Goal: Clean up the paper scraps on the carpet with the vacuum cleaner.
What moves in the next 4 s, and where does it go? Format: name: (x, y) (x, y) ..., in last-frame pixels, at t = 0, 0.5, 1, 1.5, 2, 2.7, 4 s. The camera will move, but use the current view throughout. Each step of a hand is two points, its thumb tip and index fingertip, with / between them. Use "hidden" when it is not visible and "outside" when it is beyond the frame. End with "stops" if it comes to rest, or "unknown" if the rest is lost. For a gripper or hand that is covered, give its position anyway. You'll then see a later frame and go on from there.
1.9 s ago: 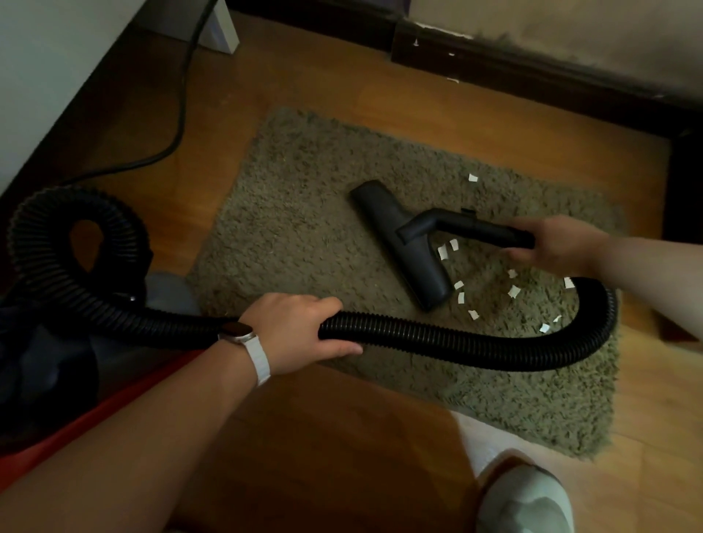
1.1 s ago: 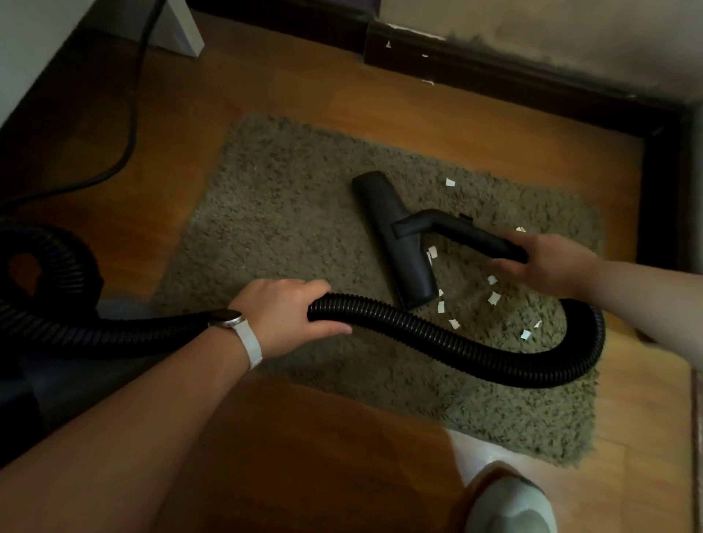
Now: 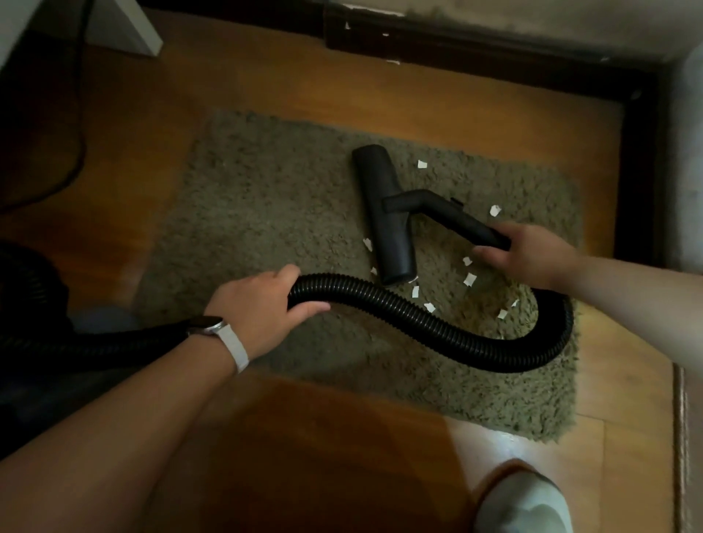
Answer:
black vacuum floor nozzle with handle: (389, 209) (369, 220) (383, 230) (360, 241) (394, 227) (384, 230) (438, 263)
black ribbed vacuum hose: (305, 289) (326, 312) (337, 329) (332, 331) (339, 328) (343, 333) (398, 353)
left hand: (325, 300)/(298, 283) (349, 323)/(313, 308) (363, 346)/(322, 327) (360, 355)/(319, 324) (368, 347)/(325, 324) (372, 357)/(330, 329) (423, 379)/(390, 350)
right hand: (475, 249)/(483, 242) (460, 250)/(470, 246) (475, 257)/(485, 249) (460, 259)/(468, 245) (494, 250)/(495, 228) (485, 252)/(487, 237) (546, 300)/(545, 279)

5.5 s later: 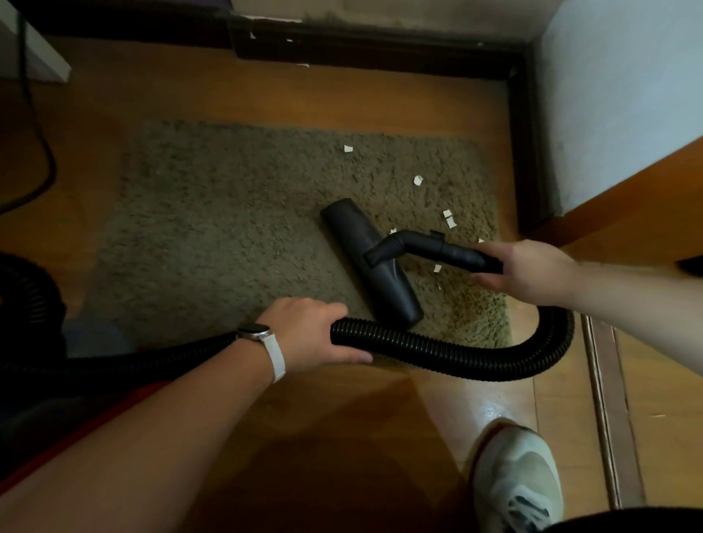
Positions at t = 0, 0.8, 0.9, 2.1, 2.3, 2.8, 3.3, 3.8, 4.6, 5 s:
black vacuum floor nozzle with handle: (373, 259) (408, 246) (389, 255) (425, 237) (441, 249) (395, 262) (425, 239) (402, 251) (413, 235) (411, 233)
black ribbed vacuum hose: (346, 332) (369, 326) (362, 327) (377, 323) (387, 326) (377, 334) (384, 330) (376, 333) stops
left hand: (370, 353)/(338, 329) (395, 347)/(360, 325) (388, 347)/(355, 324) (403, 344)/(364, 326) (413, 347)/(377, 324) (401, 355)/(370, 330) (408, 350)/(374, 327) (400, 353)/(369, 330) (400, 355)/(365, 332) (398, 356)/(360, 335)
right hand: (471, 276)/(471, 253) (505, 266)/(507, 250) (489, 269)/(488, 249) (527, 270)/(526, 253) (539, 285)/(540, 272) (491, 281)/(496, 267) (520, 267)/(521, 254) (500, 271)/(506, 261) (512, 262)/(513, 249) (504, 261)/(508, 249)

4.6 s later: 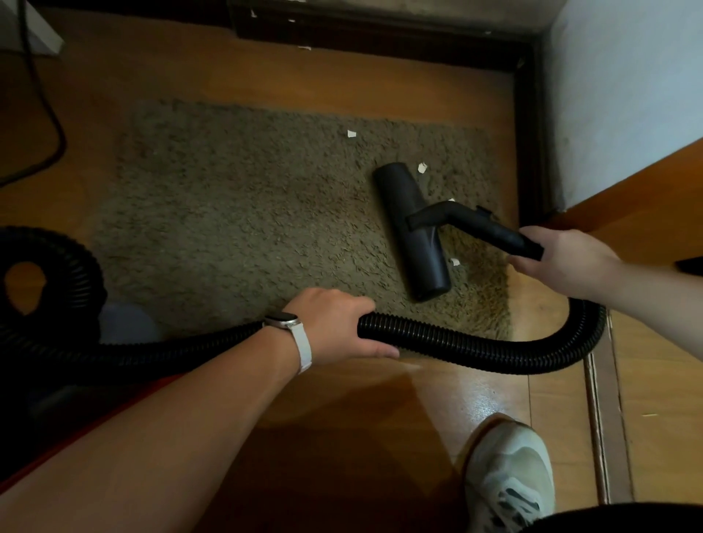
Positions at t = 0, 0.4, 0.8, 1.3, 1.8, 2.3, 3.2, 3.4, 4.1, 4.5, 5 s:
black vacuum floor nozzle with handle: (414, 226) (412, 224) (412, 219) (443, 203) (484, 229) (448, 217) (447, 214) (419, 223) (411, 213) (376, 219) (352, 229)
black ribbed vacuum hose: (372, 326) (370, 326) (369, 324) (371, 310) (389, 306) (380, 306) (378, 306) (373, 308) (369, 309) (357, 318) (354, 325)
left hand: (397, 348)/(362, 323) (395, 348)/(357, 326) (394, 347)/(360, 324) (397, 332)/(362, 310) (415, 329)/(380, 303) (407, 329)/(371, 305) (405, 329)/(373, 305) (400, 330)/(367, 307) (395, 331)/(360, 309) (382, 341)/(349, 316) (379, 347)/(344, 325)
right hand: (513, 257)/(515, 244) (506, 256)/(509, 244) (499, 258)/(506, 249) (527, 258)/(536, 252) (558, 297)/(573, 304) (526, 274)/(539, 274) (523, 273)/(538, 275) (507, 267)/(519, 264) (495, 255)/(503, 250) (465, 250)/(476, 245) (447, 247)/(455, 239)

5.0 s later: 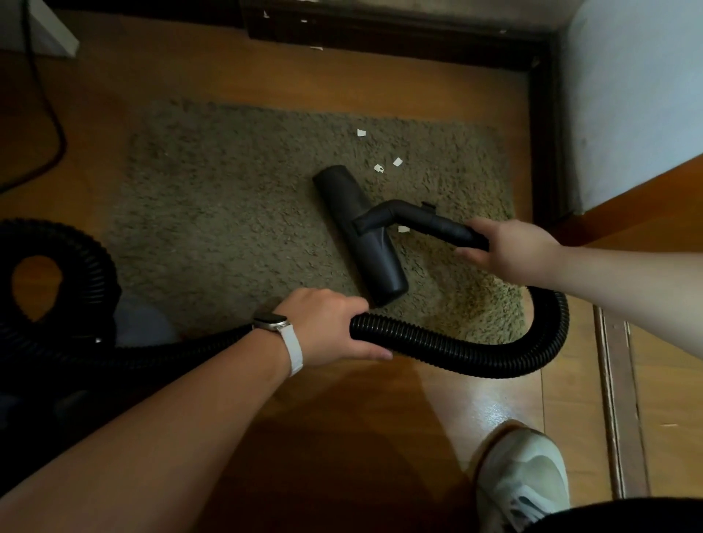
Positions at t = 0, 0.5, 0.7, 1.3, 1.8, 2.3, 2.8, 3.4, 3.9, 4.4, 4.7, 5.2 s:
black vacuum floor nozzle with handle: (362, 230) (427, 214) (405, 219) (396, 228) (426, 196) (406, 207) (452, 201) (454, 192) (398, 197) (421, 205) (441, 197) (403, 205)
black ribbed vacuum hose: (365, 327) (382, 324) (375, 325) (372, 328) (377, 325) (374, 330) (384, 326) (376, 327) (367, 329) (372, 326) (378, 322) (371, 327)
left hand: (390, 351)/(355, 327) (409, 348)/(370, 320) (402, 350)/(365, 323) (399, 352)/(361, 326) (406, 351)/(368, 323) (403, 353)/(366, 326) (413, 351)/(375, 324) (405, 349)/(367, 322) (396, 352)/(360, 325) (403, 349)/(366, 321) (407, 345)/(369, 319) (399, 350)/(360, 323)
right hand: (460, 249)/(468, 241) (515, 256)/(524, 250) (497, 253)/(506, 246) (492, 253)/(499, 242) (518, 239)/(526, 231) (501, 238)/(514, 232) (540, 251)/(550, 244) (524, 255)/(539, 256) (479, 242)/(491, 238) (504, 252)/(514, 246) (520, 250)/(531, 249) (490, 243)/(501, 239)

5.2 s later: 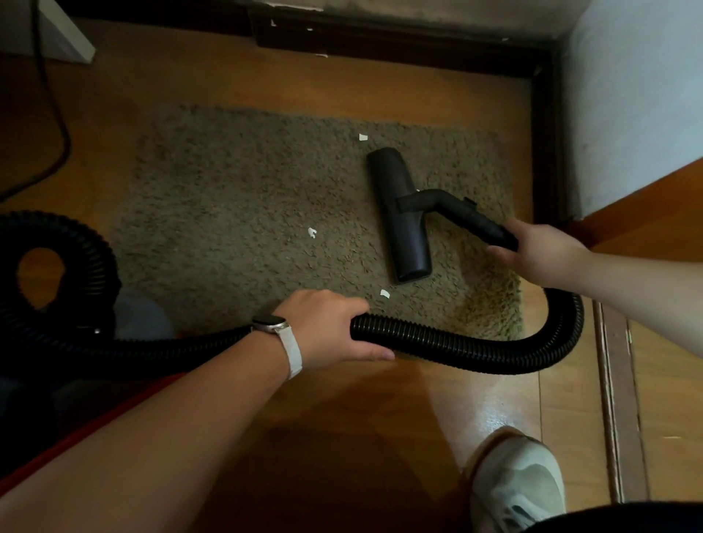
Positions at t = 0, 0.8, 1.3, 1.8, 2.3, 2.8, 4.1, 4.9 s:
black vacuum floor nozzle with handle: (402, 209) (443, 189) (382, 183) (362, 202) (366, 204) (300, 238) (367, 195) (348, 209)
black ribbed vacuum hose: (366, 327) (368, 322) (359, 322) (356, 323) (357, 325) (331, 344) (332, 327) (338, 329)
left hand: (393, 351)/(356, 324) (396, 346)/(362, 319) (387, 345)/(352, 320) (384, 344)/(347, 322) (383, 346)/(349, 321) (358, 364)/(325, 338) (361, 349)/(325, 329) (365, 349)/(327, 329)
right hand: (489, 247)/(500, 244) (512, 245)/(526, 249) (460, 223)/(471, 221) (450, 225)/(457, 219) (460, 232)/(465, 226) (391, 234)/(396, 217) (453, 233)/(467, 232) (437, 232)/(453, 227)

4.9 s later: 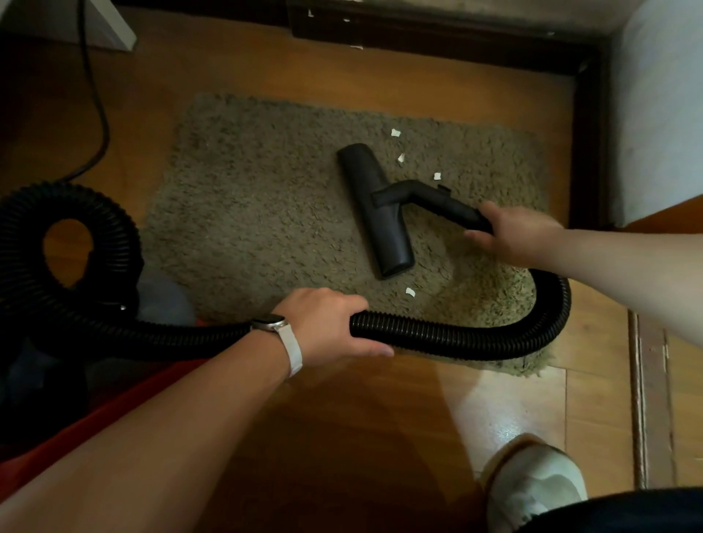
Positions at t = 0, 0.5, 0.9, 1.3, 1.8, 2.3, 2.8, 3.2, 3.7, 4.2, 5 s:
black vacuum floor nozzle with handle: (378, 204) (440, 167) (453, 173) (411, 168) (381, 205) (403, 216) (401, 223) (421, 206) (397, 269) (413, 278) (413, 259)
black ribbed vacuum hose: (365, 324) (376, 310) (378, 308) (369, 292) (368, 300) (377, 306) (377, 312) (379, 310) (390, 333) (397, 351) (400, 347)
left hand: (392, 346)/(354, 324) (405, 333)/(372, 309) (408, 331)/(376, 306) (398, 312)/(364, 293) (397, 321)/(361, 300) (405, 328)/(370, 305) (406, 335)/(370, 312) (410, 334)/(375, 310) (416, 358)/(382, 329) (423, 377)/(390, 343) (425, 373)/(395, 339)
right hand: (469, 232)/(485, 228) (517, 225)/(534, 227) (524, 227)/(541, 231) (487, 214)/(501, 216) (470, 229)/(479, 223) (497, 246)/(509, 241) (494, 247)/(504, 241) (512, 242)/(522, 238) (506, 280)/(512, 264) (519, 288)/(521, 273) (519, 276)/(524, 263)

